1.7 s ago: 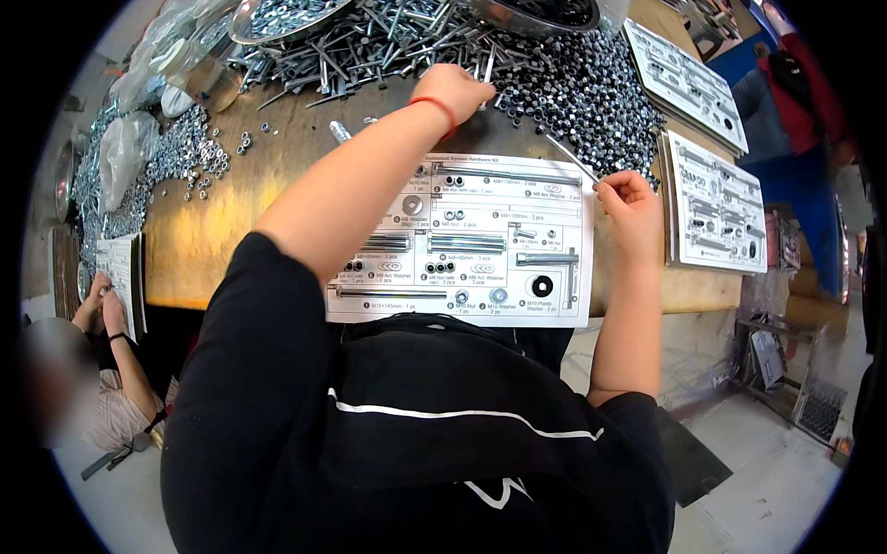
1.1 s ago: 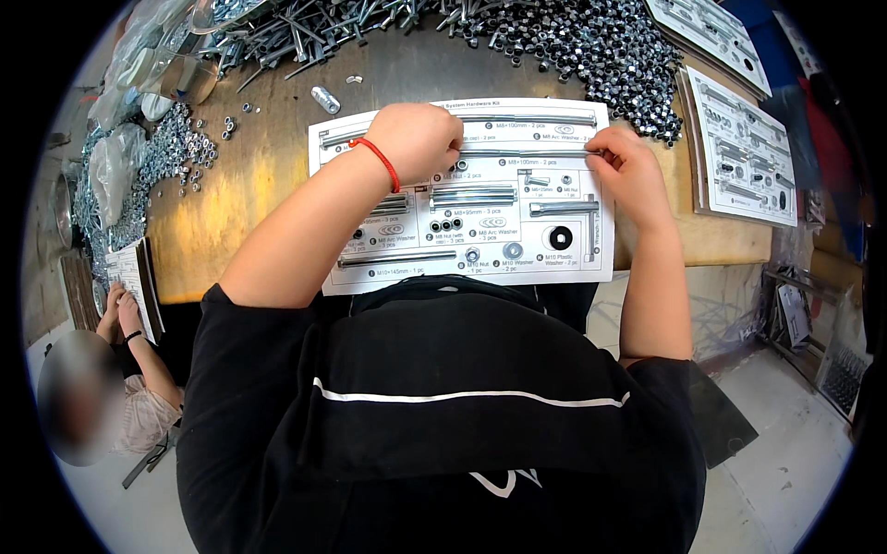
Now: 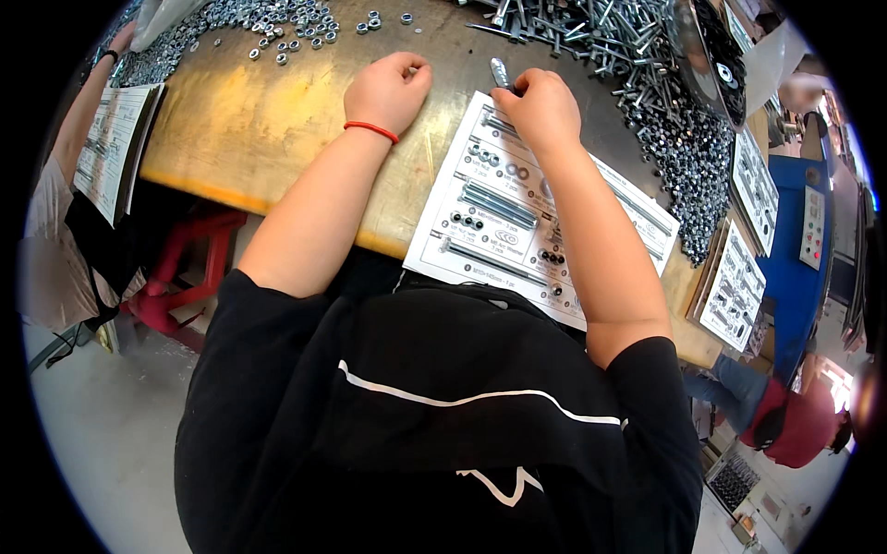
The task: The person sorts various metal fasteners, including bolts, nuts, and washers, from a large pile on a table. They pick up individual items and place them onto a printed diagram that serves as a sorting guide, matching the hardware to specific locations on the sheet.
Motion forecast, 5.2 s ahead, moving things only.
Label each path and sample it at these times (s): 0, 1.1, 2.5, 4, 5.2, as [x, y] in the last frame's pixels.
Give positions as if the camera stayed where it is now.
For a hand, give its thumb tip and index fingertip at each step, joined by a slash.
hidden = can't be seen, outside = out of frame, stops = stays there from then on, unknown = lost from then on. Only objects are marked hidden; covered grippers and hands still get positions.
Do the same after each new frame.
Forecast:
stack of curved silver washers: [507, 86] [513, 246] [506, 235] stops
stack of curved silver washers: hidden hidden [515, 89] [580, 272] [580, 272]
right hand: [503, 95]/[520, 95] [508, 249]/[518, 238] [517, 85]/[526, 86] [580, 278]/[587, 264] [637, 220]/[645, 212]

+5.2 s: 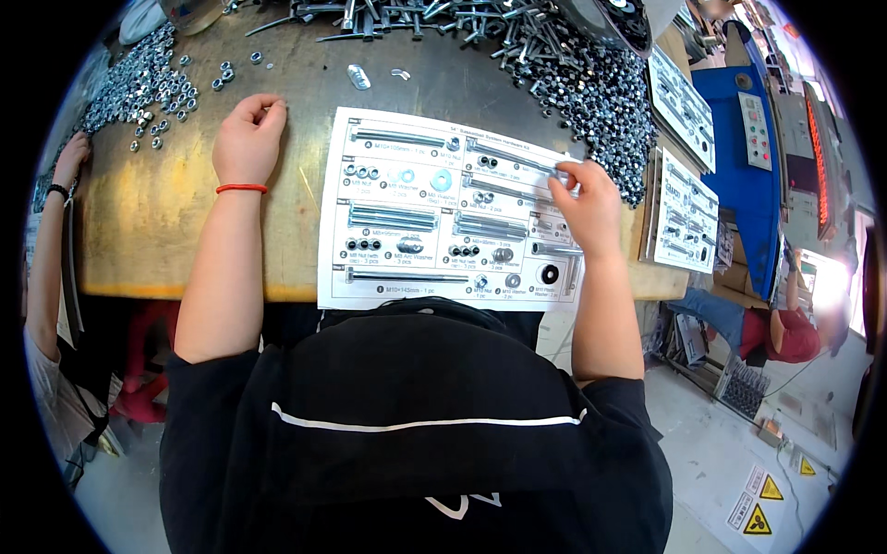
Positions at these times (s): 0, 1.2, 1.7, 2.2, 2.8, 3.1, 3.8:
printed hardware kit card: [457, 208] [457, 208] [457, 208] [457, 208] [450, 218] [456, 216] [566, 217]
long silver bolt: [510, 188] [510, 188] [510, 188] [510, 188] [524, 194] [532, 193] [635, 208]
long silver bolt: [511, 184] [511, 184] [511, 184] [511, 184] [526, 191] [534, 189] [636, 204]
stack of curved silver washers: [409, 245] [409, 245] [409, 245] [409, 245] [407, 242] [413, 243] [544, 232]
stack of curved silver washers: [502, 253] [502, 253] [502, 253] [502, 253] [500, 254] [506, 254] [608, 261]
stack of curved silver washers: [557, 173] [572, 184] [571, 181] [573, 180] [577, 185] [584, 186] [676, 213]
left hand: [279, 103]/[277, 101] [273, 102]/[268, 101] [273, 101]/[268, 101] [270, 113]/[266, 105] [311, 185]/[316, 173] [307, 179]/[317, 165] [459, 144]/[472, 136]
right hand: [551, 181]/[558, 170] [567, 190]/[577, 189] [569, 187]/[573, 184] [576, 188]/[581, 183] [570, 256]/[584, 236] [580, 256]/[594, 237] [666, 269]/[674, 265]

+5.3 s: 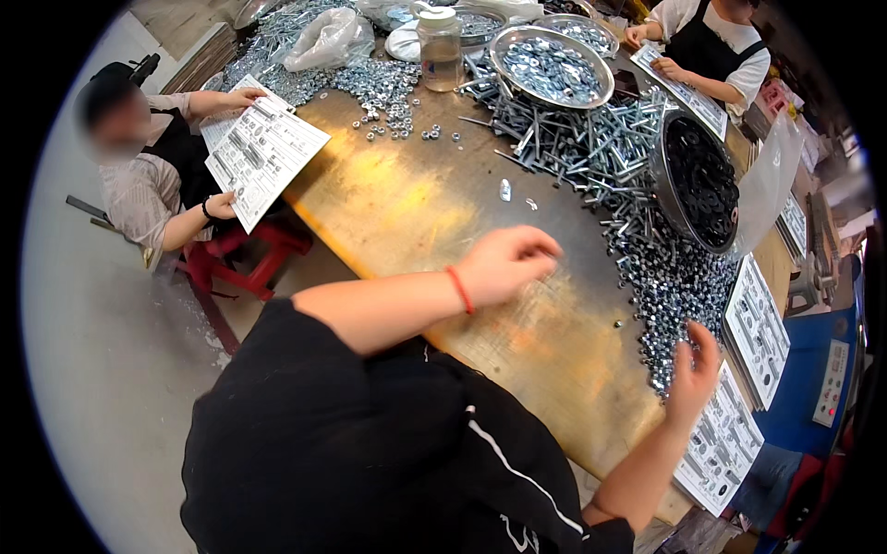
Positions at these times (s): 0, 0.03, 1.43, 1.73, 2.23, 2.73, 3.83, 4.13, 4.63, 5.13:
printed hardware kit card: [263, 159] [263, 159] [283, 172] [281, 175] [320, 203] stops
L-shaped silver socket wrench: hidden hidden hidden hidden [300, 22] [304, 22] [261, 145] [306, 232] stops
left hand: [549, 266]/[555, 256] [520, 253]/[526, 242] [184, 145]/[191, 146] [198, 158]/[203, 158] [231, 176]/[232, 171] [337, 38]/[347, 28] [247, 140]/[277, 117] [264, 126]/[275, 115] [261, 123]/[264, 120] [260, 124]/[263, 122]
right hand: [682, 345]/[693, 325] [657, 331]/[668, 310] [327, 193]/[337, 176] [313, 191]/[352, 175] [415, 281]/[423, 284] [487, 275]/[464, 297] [303, 192]/[307, 169] [336, 276]/[347, 259] [514, 32]/[528, 23] [557, 29]/[569, 34]

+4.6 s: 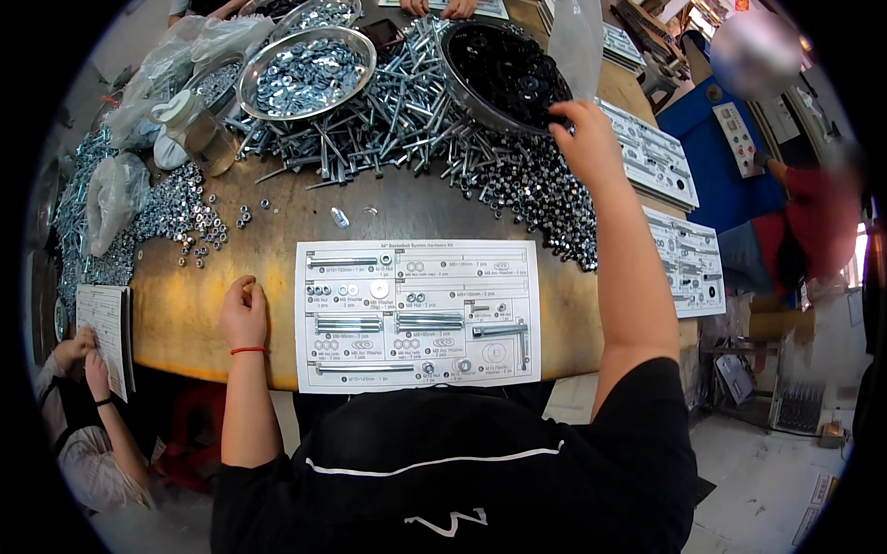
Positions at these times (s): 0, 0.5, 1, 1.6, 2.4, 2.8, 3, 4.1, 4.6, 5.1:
black plastic washer: hidden [509, 76] [506, 73] [509, 319] [498, 352] stops
stack of curved silver washers: hidden hidden hidden hidden hidden hidden [343, 218] [340, 213] [360, 287] [373, 345]
left hand: [254, 288]/[249, 282] [255, 290]/[251, 285] [256, 289]/[252, 284] [249, 286]/[245, 280] [247, 283]/[242, 275] [258, 289]/[252, 278] [290, 304]/[276, 282] [292, 286]/[285, 271] stops
right hand: [550, 127]/[551, 114] [510, 76]/[515, 75] [505, 73]/[512, 73] [532, 313]/[526, 307] [503, 353]/[512, 344] [507, 348]/[512, 345] [520, 342]/[522, 337] [337, 219]/[351, 214] [360, 299]/[366, 286] [373, 328]/[376, 311]

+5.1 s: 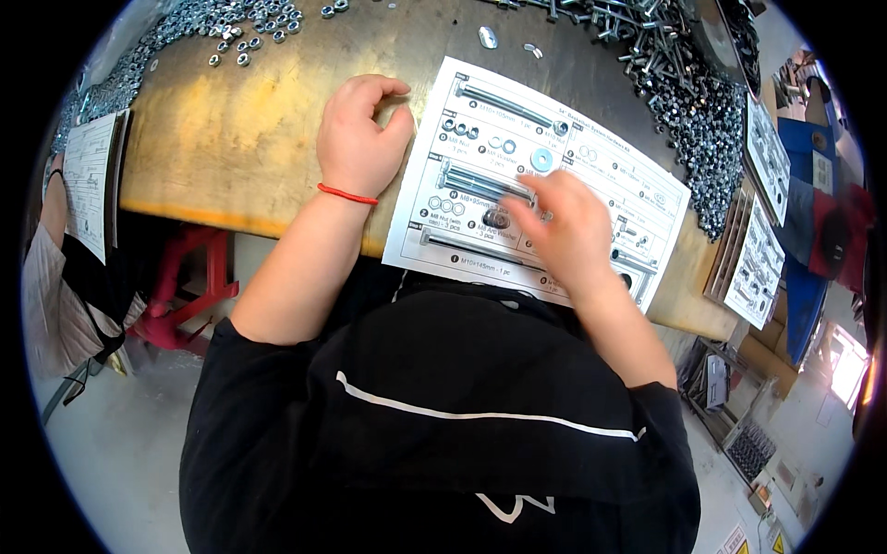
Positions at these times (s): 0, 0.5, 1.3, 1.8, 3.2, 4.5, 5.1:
stack of curved silver washers: [488, 37] [485, 37] [486, 45] [483, 45] [588, 254] stops
stack of curved silver washers: hidden hidden hidden hidden hidden outside [665, 41]
left hand: [397, 107]/[399, 92] [401, 109]/[405, 99] [401, 108]/[405, 98] [401, 108]/[406, 102] [394, 107]/[395, 104] [412, 118]/[414, 113] [402, 114]/[406, 110]
right hand: [508, 198]/[521, 178] [474, 42]/[493, 40] [481, 54]/[493, 43] [478, 50]/[486, 43] [627, 247]/[640, 227] outside [674, 48]/[672, 38]

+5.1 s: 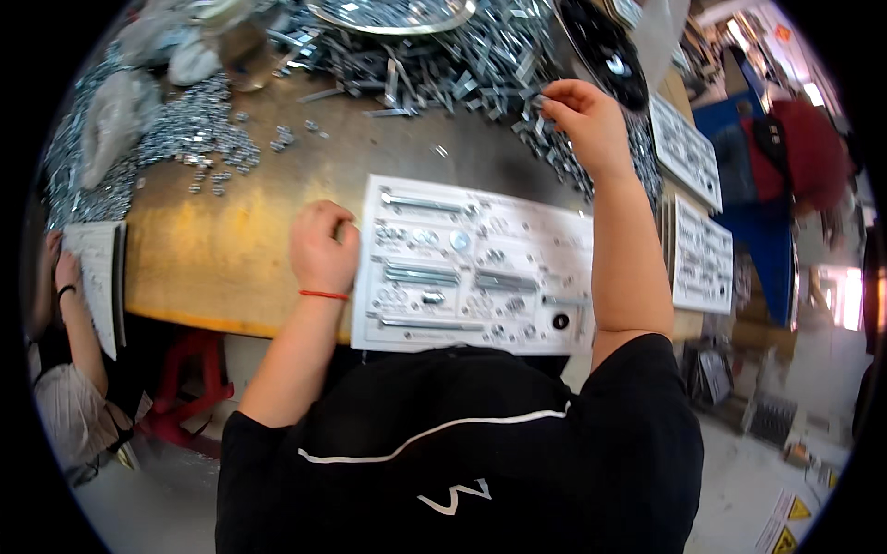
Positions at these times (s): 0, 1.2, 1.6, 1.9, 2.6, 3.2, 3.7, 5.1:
printed hardware kit card: [474, 266] [468, 271] [482, 279] [498, 291] [498, 283] stops
L-shaped silver socket wrench: [565, 301] [565, 301] [567, 317] [580, 326] [569, 316] stops
black plastic washer: [560, 321] [560, 321] [559, 339] [572, 346] [567, 336] stops
stack of curved silver washers: [432, 298] [432, 298] [436, 297] [453, 304] [444, 296] stops
stack of curved silver washers: [514, 303] [514, 303] [515, 315] [531, 325] [524, 314] stops
stack of curved silver washers: [542, 101] [566, 235] [576, 254] [591, 268] hidden hidden hidden hidden
bunch of black-capped nuts: hidden hidden hidden hidden [525, 175] [530, 178] [533, 183] [486, 176]
bunch of black-capped nuts: hidden hidden hidden hidden [553, 185] [563, 192] [551, 186] [564, 201]
left hand: [346, 226]/[348, 222] [334, 222]/[334, 206] [384, 242]/[380, 211] [410, 243]/[406, 214] [523, 184]/[523, 165] [525, 185]/[530, 173] [527, 187]/[530, 182] [485, 183]/[489, 173]
right hand: [546, 108]/[544, 98] [594, 257]/[598, 246] [594, 284]/[596, 273] [606, 273]/[617, 261] [549, 192]/[551, 178] [562, 201]/[564, 188] [555, 190]/[555, 182] [559, 207]/[568, 197]

